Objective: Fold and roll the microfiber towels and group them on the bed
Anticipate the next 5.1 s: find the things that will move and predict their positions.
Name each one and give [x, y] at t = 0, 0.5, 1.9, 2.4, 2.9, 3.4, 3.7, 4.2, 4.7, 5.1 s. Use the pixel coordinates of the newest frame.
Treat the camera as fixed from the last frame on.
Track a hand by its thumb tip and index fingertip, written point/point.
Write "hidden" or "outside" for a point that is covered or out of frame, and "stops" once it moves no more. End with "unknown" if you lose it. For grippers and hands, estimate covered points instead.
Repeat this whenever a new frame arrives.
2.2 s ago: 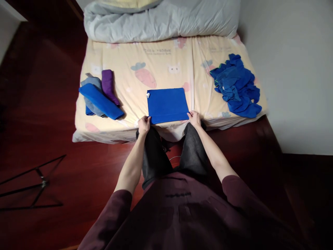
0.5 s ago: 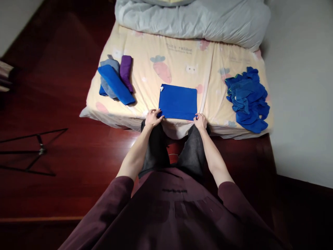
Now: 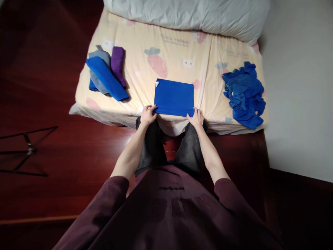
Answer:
left hand: [155, 115]/[158, 106] [154, 112]/[157, 106] [153, 109]/[156, 107] [152, 106]/[152, 106] [152, 105]/[152, 107] [152, 106]/[152, 108] [153, 107]/[152, 106] [153, 109]/[154, 107] [154, 109]/[157, 107] [158, 111]/[157, 108]
right hand: [188, 114]/[192, 109] [185, 116]/[191, 111] [194, 113]/[191, 109] [193, 109]/[193, 110] [192, 109]/[192, 111] [192, 110]/[192, 112] [192, 110]/[192, 112] [193, 111]/[193, 111] [193, 113]/[190, 110] [186, 115]/[189, 110]

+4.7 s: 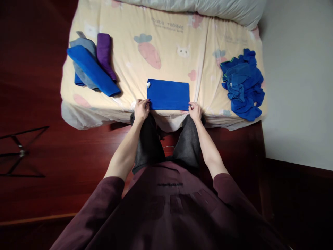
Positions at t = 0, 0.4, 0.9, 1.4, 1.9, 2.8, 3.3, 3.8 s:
right hand: [190, 106]/[187, 103] [183, 109]/[186, 103] [188, 110]/[186, 102] [190, 108]/[186, 102] [189, 105]/[188, 101] [188, 103]/[190, 101] stops

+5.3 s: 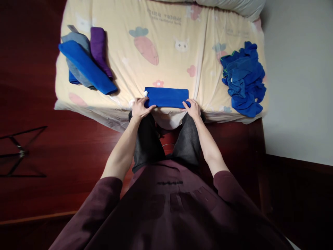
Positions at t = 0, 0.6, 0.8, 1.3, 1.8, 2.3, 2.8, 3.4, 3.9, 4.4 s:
royal blue microfiber towel: [167, 98] [168, 97] [167, 96] [166, 97] [167, 101] [166, 102] [167, 101] [167, 101] [167, 90] [118, 53]
left hand: [154, 106]/[150, 99] [147, 108]/[150, 96] [146, 107]/[150, 96] [145, 102]/[144, 96] [144, 99]/[142, 95] [145, 101]/[144, 95] [152, 110]/[155, 100] [160, 101]/[157, 105] [163, 82]/[160, 83] [119, 55]/[116, 45]
right hand: [183, 103]/[185, 100] [188, 107]/[186, 96] [189, 106]/[185, 97] [187, 103]/[188, 98] [188, 100]/[188, 99] [188, 101]/[187, 99] [183, 103]/[180, 99] [185, 103]/[182, 100] [180, 105]/[180, 95] [128, 80]/[131, 71]

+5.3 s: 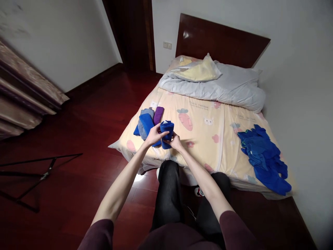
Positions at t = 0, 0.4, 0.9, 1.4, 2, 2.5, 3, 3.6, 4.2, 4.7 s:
royal blue microfiber towel: [167, 133] [166, 134] [165, 134] [162, 129] [168, 125] [165, 128] [162, 130] stops
stained lighter blue microfiber towel: [257, 148] [257, 148] [257, 148] [257, 148] [257, 148] [257, 148] [257, 148] [257, 146] [226, 182] [233, 185]
left hand: [169, 132]/[167, 126] [168, 132]/[166, 127] [167, 133]/[165, 127] [161, 137]/[151, 121] [177, 139]/[172, 136] unknown
right hand: [163, 141]/[167, 135] [162, 140]/[166, 134] [162, 140]/[165, 134] [171, 152]/[183, 141] [196, 218]/[193, 209] [199, 215]/[195, 209] [235, 181]/[233, 177] [247, 164]/[249, 157] [203, 204]/[200, 202] [195, 212]/[193, 213]

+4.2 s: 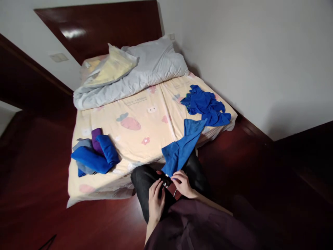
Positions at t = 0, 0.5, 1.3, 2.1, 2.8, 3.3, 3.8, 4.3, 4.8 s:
stained lighter blue microfiber towel: [182, 147] [186, 145] [178, 163] [178, 153] [170, 164] [151, 167] [123, 206] [127, 210] [126, 199]
left hand: [163, 189]/[164, 181] [165, 190]/[170, 186] [164, 204]/[168, 205] [171, 167]/[169, 157] [147, 173]/[150, 168] [99, 196]/[96, 192] outside outside outside
right hand: [172, 177]/[170, 178] [165, 189]/[168, 190] [194, 139]/[189, 134] [184, 150]/[187, 152] [190, 148]/[195, 156] [193, 145]/[193, 149] [198, 181]/[194, 182] [194, 179]/[192, 181] [189, 137]/[188, 138]

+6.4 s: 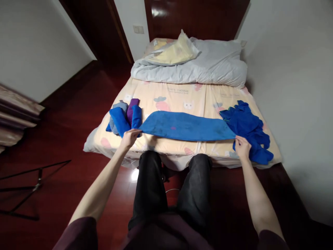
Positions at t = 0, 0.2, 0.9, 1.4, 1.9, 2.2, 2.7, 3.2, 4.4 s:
left hand: [138, 132]/[142, 132] [141, 142]/[144, 142] [148, 141]/[148, 139] [170, 137]/[170, 131] [170, 137]/[169, 130] [170, 137]/[170, 130] [169, 138]/[169, 130] [169, 137]/[169, 130] [154, 135]/[152, 129]
right hand: [237, 139]/[233, 137] [226, 149]/[222, 148] [222, 150]/[220, 147] [169, 137]/[170, 130] [172, 137]/[173, 131] [180, 137]/[183, 130] [195, 137]/[199, 131] [208, 138]/[213, 133] [210, 139]/[214, 133]

